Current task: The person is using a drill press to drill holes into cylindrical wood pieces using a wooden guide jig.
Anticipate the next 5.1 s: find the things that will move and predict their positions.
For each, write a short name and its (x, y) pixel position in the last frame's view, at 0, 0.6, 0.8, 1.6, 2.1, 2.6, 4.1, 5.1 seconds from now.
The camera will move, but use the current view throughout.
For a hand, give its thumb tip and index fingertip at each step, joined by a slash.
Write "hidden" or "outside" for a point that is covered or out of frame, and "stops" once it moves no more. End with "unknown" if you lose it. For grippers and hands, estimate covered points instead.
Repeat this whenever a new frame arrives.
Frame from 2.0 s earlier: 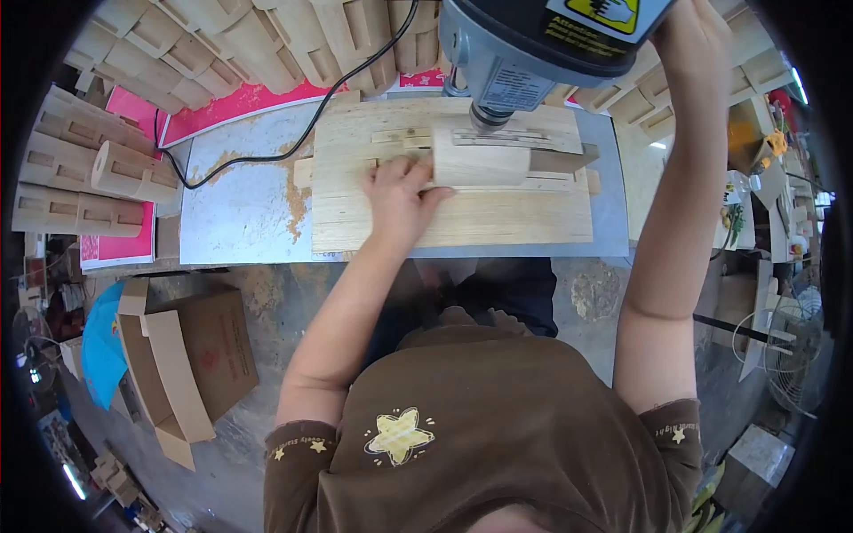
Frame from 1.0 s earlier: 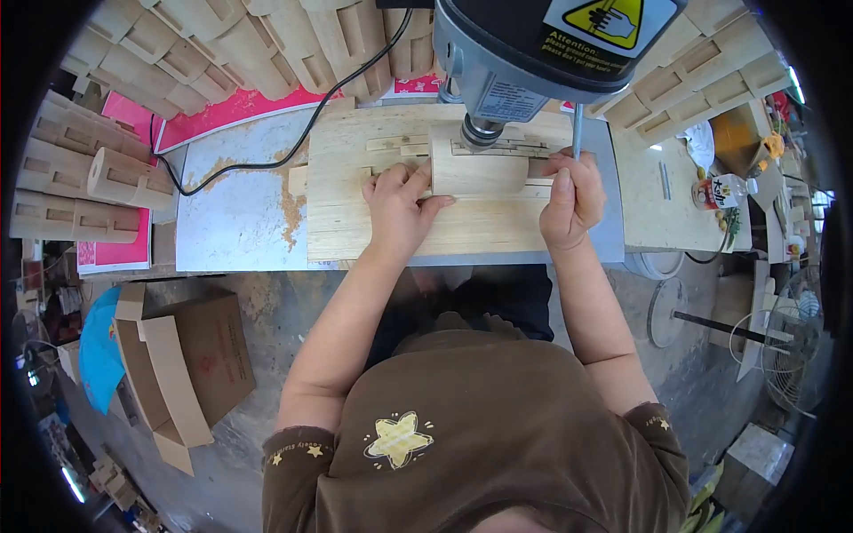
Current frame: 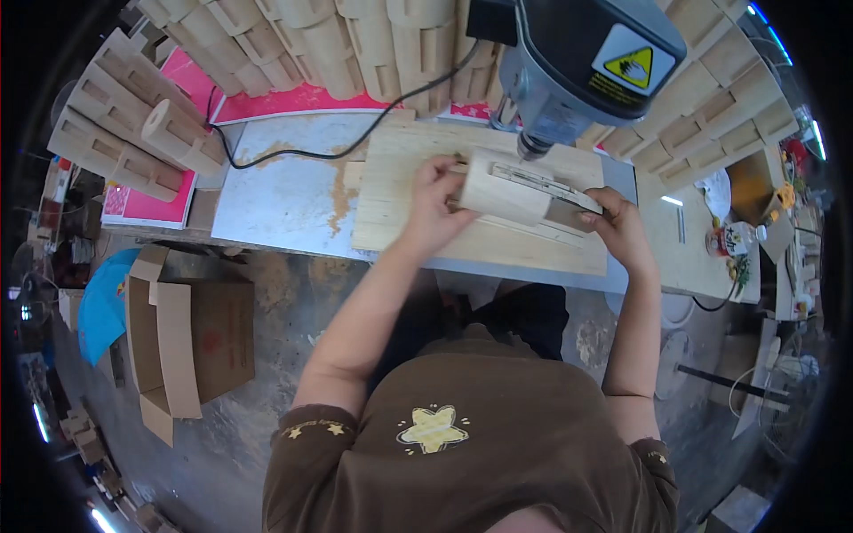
grooved wooden cylinder: (507, 191) (271, 202) (268, 198) (140, 104) (151, 101) (150, 104) (148, 112) (148, 112)
wooden guide jig: (546, 211) (529, 232) (530, 228) (532, 233) (528, 234) (525, 235) (517, 240) (528, 238)
left hand: (477, 209)/(471, 182) (264, 213)/(244, 197) (272, 215)/(246, 192) (148, 108)/(122, 120) (161, 105)/(138, 116) (159, 103)/(129, 115) unknown
right hand: (584, 219)/(585, 198) (585, 249)/(586, 230) (587, 245)/(589, 227) (585, 255)/(590, 240) (581, 258)/(586, 243) (574, 261)/(580, 243) (565, 266)/(571, 251) (575, 236)/(573, 217)

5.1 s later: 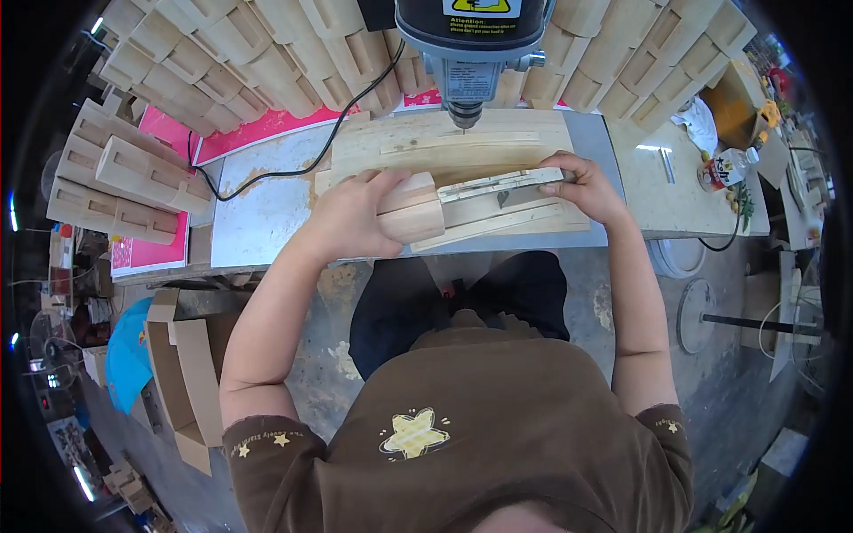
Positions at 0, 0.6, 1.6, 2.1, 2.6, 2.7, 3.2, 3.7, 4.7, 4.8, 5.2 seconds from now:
grooved wooden cylinder: (407, 209) (453, 186) (454, 153) (452, 154) (456, 155) (455, 154) (484, 150) (482, 150) (483, 151) (473, 153) (345, 224)
wooden guide jig: (496, 203) (502, 191) (500, 156) (498, 158) (503, 159) (501, 158) (532, 155) (528, 154) (528, 155) (517, 158) (490, 215)
drill press feed lever with red knob: outside outside (565, 41) (564, 74) (554, 100) (552, 101) (556, 96) (560, 92) (541, 87) hidden hidden
left hand: (392, 248)/(400, 175) (453, 226)/(421, 175) (427, 198)/(412, 163) (426, 199)/(411, 165) (426, 198)/(414, 165) (427, 198)/(414, 165) (455, 193)/(444, 161) (454, 194)/(442, 161) (462, 192)/(443, 164) (450, 193)/(433, 168) (330, 223)/(324, 225)
right hand: (543, 190)/(536, 171) (532, 199)/(535, 172) (621, 6)/outside (594, 52)/(583, 62) (543, 142)/(537, 128) (550, 141)/(542, 132) outside (578, 135)/(563, 122) (558, 90)/(554, 64) (544, 151)/(538, 122) (549, 204)/(545, 180)

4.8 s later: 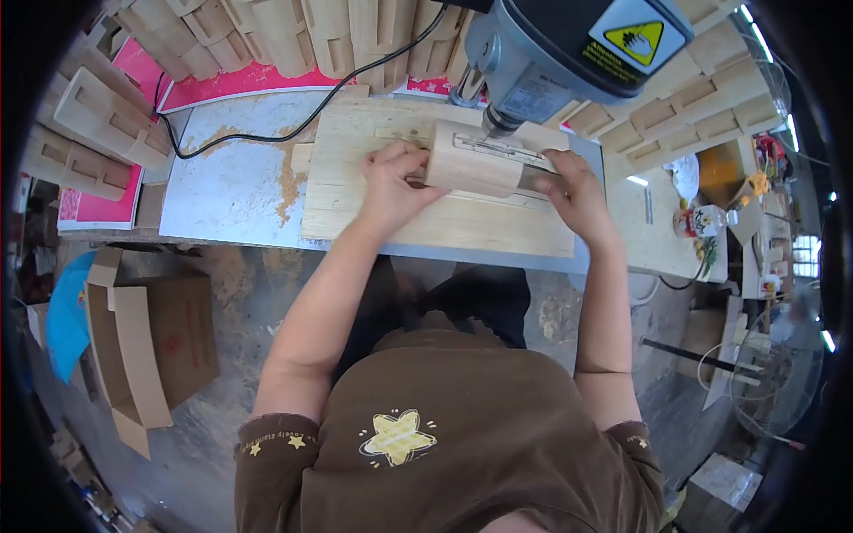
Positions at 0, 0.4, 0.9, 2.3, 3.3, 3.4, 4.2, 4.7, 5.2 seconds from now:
grooved wooden cylinder: (475, 160) (326, 215) (416, 222) (452, 157) (447, 162) (447, 162) (478, 162) stops
wooden guide jig: (521, 177) (481, 229) (479, 229) (499, 172) (496, 174) (496, 173) (524, 176) stops
drill press feed lever with red knob: hidden hidden hidden hidden (585, 142) (586, 142) (616, 126) (585, 141) hidden
left hand: (441, 197)/(428, 167) (310, 212)/(301, 212) (390, 208)/(377, 228) (410, 199)/(405, 162) (408, 198)/(401, 167) (409, 198)/(402, 166) (438, 200)/(435, 164) (439, 199)/(435, 166) (449, 198)/(441, 163)
right hand: (550, 176)/(552, 146) (543, 230)/(546, 206) (528, 229)/(530, 205) (677, 68)/(680, 49) (553, 177)/(558, 162) (563, 182)/(567, 166) (646, 139)/(631, 135) (563, 175)/(564, 165) (651, 28)/(640, 20)

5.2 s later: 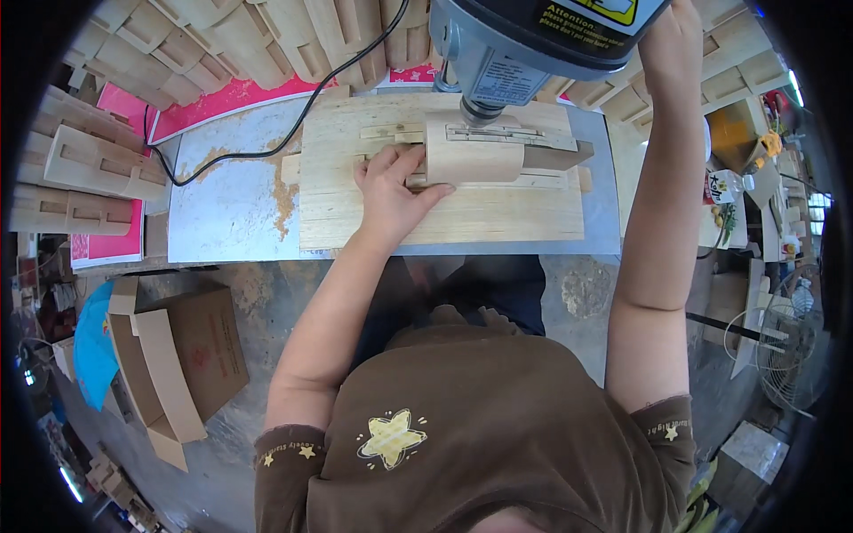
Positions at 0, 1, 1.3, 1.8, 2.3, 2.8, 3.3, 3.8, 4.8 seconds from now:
grooved wooden cylinder: (475, 148) (372, 229) (376, 216) (436, 198) (462, 147) (438, 149) (437, 149) (440, 150) (473, 148)
wooden guide jig: (525, 157) (470, 219) (477, 215) (491, 201) (511, 152) (493, 157) (491, 156) (493, 158) (526, 158)
drill press feed lever with red knob: hidden hidden hidden hidden hidden hidden (610, 97) (577, 112) (594, 110)
left hand: (443, 192)/(429, 156) (338, 214)/(341, 231) (350, 202)/(348, 214) (415, 214)/(393, 206) (437, 207)/(409, 159) (407, 196)/(389, 157) (405, 196)/(390, 158) (406, 195)/(390, 158) (434, 192)/(424, 154)
right hand: outside (521, 209)/(525, 183) (526, 205)/(527, 180) (508, 207)/(508, 173) (522, 163)/(529, 122) (701, 24)/(698, 6) (650, 110)/(630, 101) (561, 161)/(553, 149) (601, 151)/(585, 142)

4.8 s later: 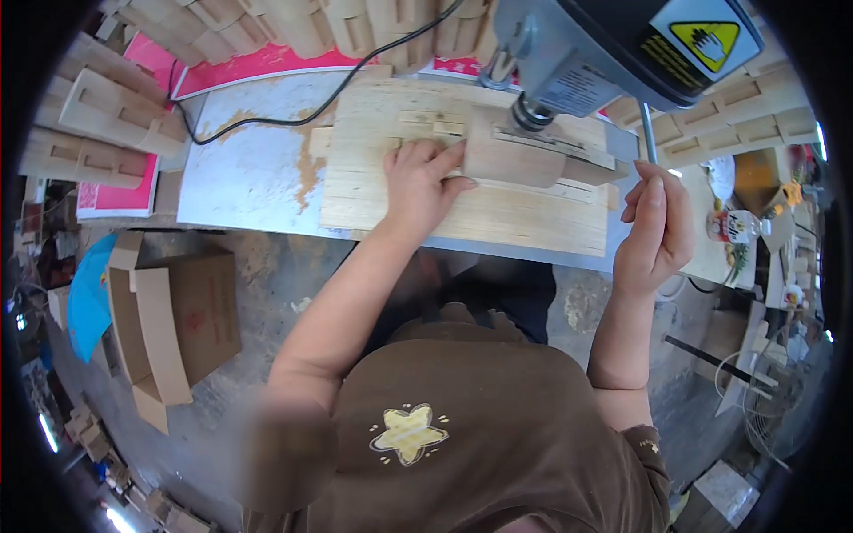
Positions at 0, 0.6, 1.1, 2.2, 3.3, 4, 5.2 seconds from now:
grooved wooden cylinder: (514, 149) (517, 147) (502, 145) (245, 155) (86, 67) (78, 69) (91, 92)
wooden guide jig: (565, 168) (565, 169) (554, 165) (497, 234) (499, 223) (487, 226) (505, 218)
drill press feed lever with red knob: (649, 136) (675, 140) hidden hidden hidden (730, 35) (730, 35)
left hand: (469, 186)/(465, 147) (469, 185)/(466, 145) (484, 183)/(469, 149) (189, 196)/(175, 198) unknown
right hand: (649, 177)/(634, 165) (691, 146)/(681, 133) (648, 84)/(649, 59) (554, 238)/(563, 216) (551, 241)/(564, 217) (543, 241)/(558, 219) (552, 235)/(573, 216)

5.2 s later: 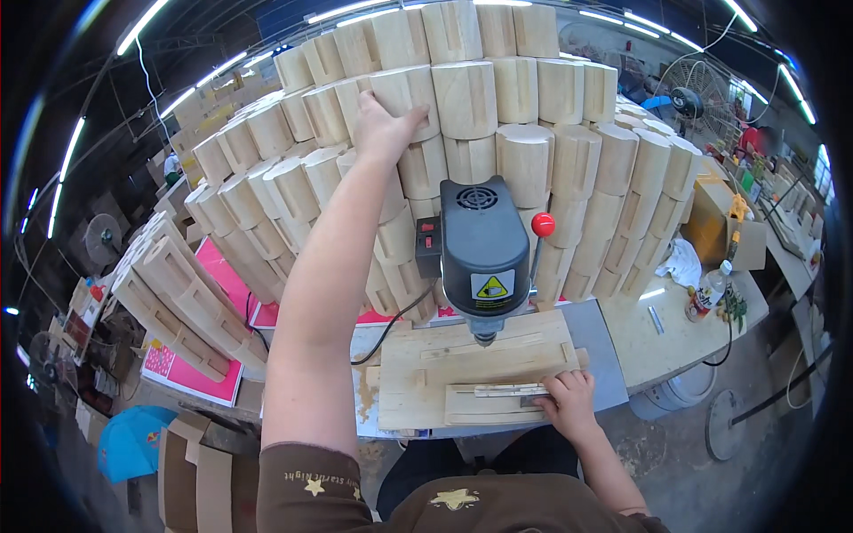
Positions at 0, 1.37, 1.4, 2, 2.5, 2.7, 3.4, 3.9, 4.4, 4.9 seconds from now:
grooved wooden cylinder: (405, 105) (442, 413) (443, 412) (460, 406) (488, 388) (494, 365) (475, 363) (473, 364) (474, 362) (495, 358)
wooden guide jig: (501, 402) (504, 400) (505, 399) (502, 400) (519, 384) (523, 360) (509, 360) (507, 361) (509, 360) (529, 356)
drill press feed lever with red knob: (538, 248) hidden hidden hidden hidden hidden hidden (533, 316) (539, 322) hidden
left hand: (425, 110)/(369, 93) (437, 403)/(443, 386) (439, 402)/(445, 385) (457, 382)/(458, 376) (466, 411)/(453, 395) (480, 403)/(458, 375) (456, 394)/(446, 370) (454, 394)/(446, 373) (455, 392)/(447, 371) (480, 390)/(470, 365)
right hand: (538, 402)/(546, 383) (538, 385)/(537, 366) (538, 384)/(537, 366) (528, 389)/(527, 370) (532, 385)/(534, 362) (534, 361)/(537, 338) (562, 214)/(560, 204) (551, 324)/(551, 323) (537, 348)/(537, 339) (543, 201)/(546, 214)

